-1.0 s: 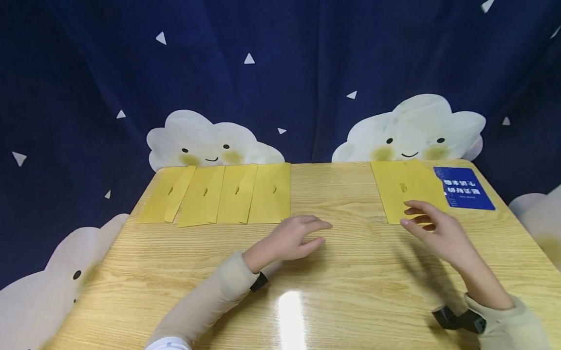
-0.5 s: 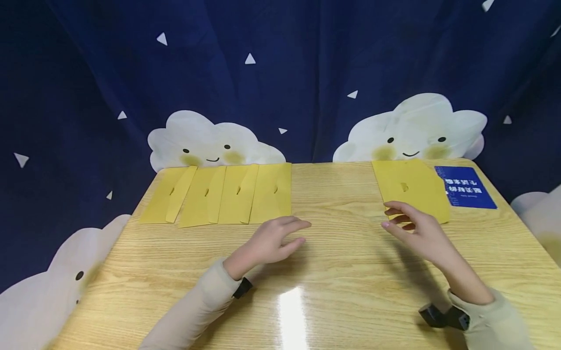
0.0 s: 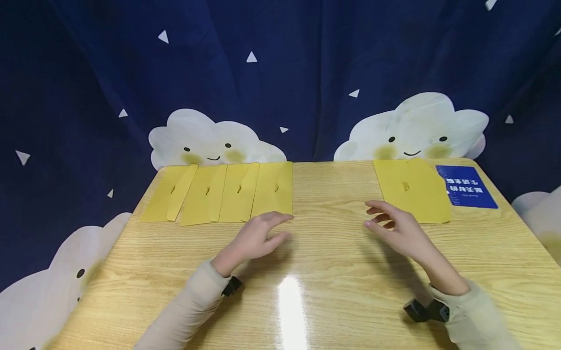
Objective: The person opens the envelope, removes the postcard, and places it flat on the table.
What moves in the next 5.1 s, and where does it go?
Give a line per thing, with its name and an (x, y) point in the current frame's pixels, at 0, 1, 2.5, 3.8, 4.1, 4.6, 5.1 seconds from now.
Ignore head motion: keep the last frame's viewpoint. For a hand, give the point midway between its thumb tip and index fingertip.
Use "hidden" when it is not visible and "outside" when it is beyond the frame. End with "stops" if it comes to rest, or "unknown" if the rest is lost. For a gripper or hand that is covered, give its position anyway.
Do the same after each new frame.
yellow envelope: (273, 191) (273, 191) (273, 191) (279, 195) (282, 197) (288, 201) (291, 205)
left hand: (293, 225) (274, 207) (266, 199) (275, 209) (276, 211) (279, 216) (282, 221)
right hand: (366, 213) (334, 205) (293, 200) (296, 209) (300, 213) (306, 216) (310, 220)

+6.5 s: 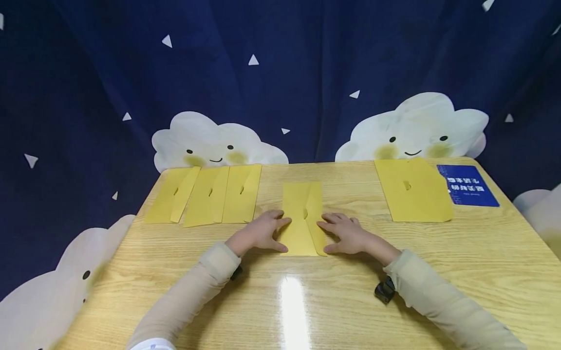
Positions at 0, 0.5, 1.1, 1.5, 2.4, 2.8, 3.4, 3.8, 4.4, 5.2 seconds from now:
yellow envelope: (303, 218) (305, 224) (308, 229) (312, 235) (317, 242) stops
left hand: (292, 234) (294, 241) (296, 247) (300, 252) unknown

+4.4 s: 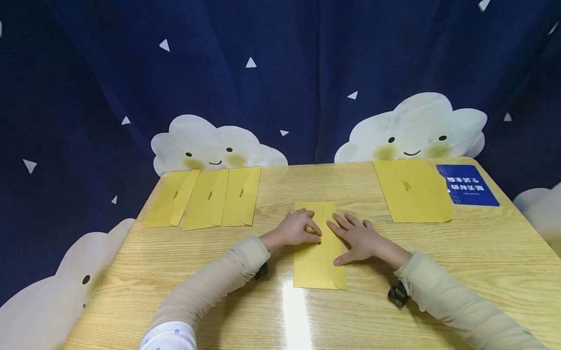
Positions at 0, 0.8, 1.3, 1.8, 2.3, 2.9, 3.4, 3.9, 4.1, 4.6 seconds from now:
right hand: (332, 241) (329, 240) (325, 242) (328, 240) (330, 238) (333, 240) (339, 241) (346, 245) stops

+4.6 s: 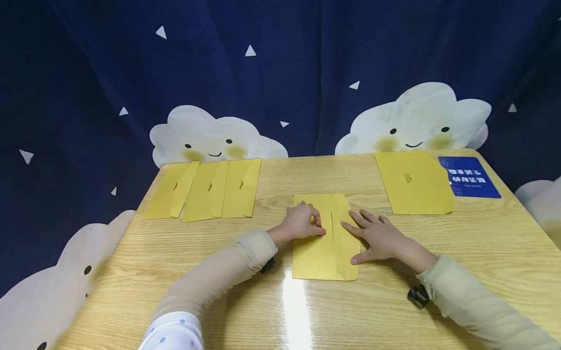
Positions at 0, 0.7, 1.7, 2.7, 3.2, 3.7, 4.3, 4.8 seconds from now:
red postcard with white text: (322, 229) (322, 229) (322, 229) (331, 233) (331, 235) (336, 235) stops
left hand: (323, 230) (330, 214) (334, 221) stops

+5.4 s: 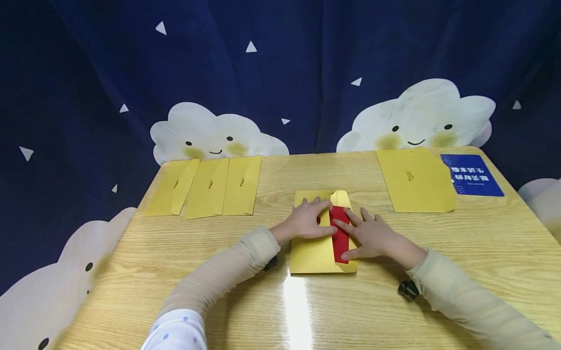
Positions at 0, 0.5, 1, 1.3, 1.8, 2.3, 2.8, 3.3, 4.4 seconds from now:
red postcard with white text: (339, 234) (344, 234) (346, 231) (348, 230) (352, 228) (356, 224) (365, 218) (373, 217) (391, 223)
left hand: (335, 220) (337, 221) (337, 220) (337, 220) (338, 221) (338, 221) (339, 222) (339, 228) (317, 235)
right hand: (339, 238) (349, 238) (353, 235) (357, 232) (364, 230) (368, 221) (380, 211) (388, 211) (403, 214)

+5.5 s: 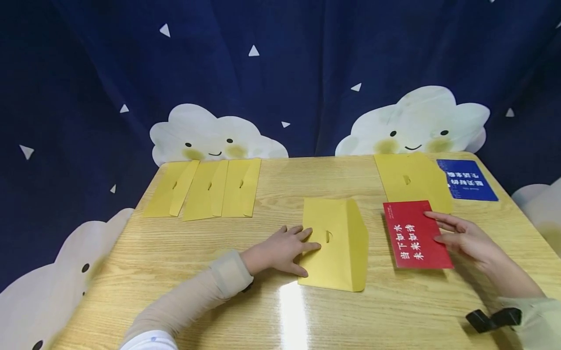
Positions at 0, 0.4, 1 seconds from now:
yellow envelope: (332, 243) (339, 249) (350, 258)
red postcard with white text: (416, 234) (424, 234) (435, 236)
left hand: (317, 260) (324, 267) (335, 275)
right hand: (432, 225) (438, 224) (452, 226)

